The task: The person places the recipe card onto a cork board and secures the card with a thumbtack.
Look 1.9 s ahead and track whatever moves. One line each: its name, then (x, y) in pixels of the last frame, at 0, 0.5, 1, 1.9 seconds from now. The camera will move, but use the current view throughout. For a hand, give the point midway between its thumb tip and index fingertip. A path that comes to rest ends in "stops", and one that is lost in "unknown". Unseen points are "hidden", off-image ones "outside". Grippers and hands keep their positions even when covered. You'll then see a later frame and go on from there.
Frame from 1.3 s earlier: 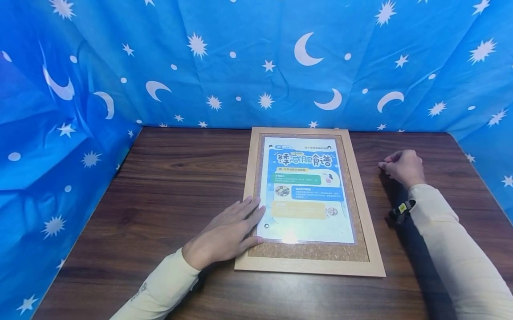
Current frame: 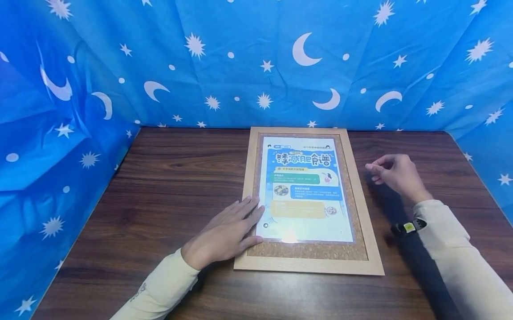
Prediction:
small thumbtack: (368, 166) (358, 179) (351, 188) (343, 203)
right hand: (356, 167) (348, 178) (342, 188) (331, 206)

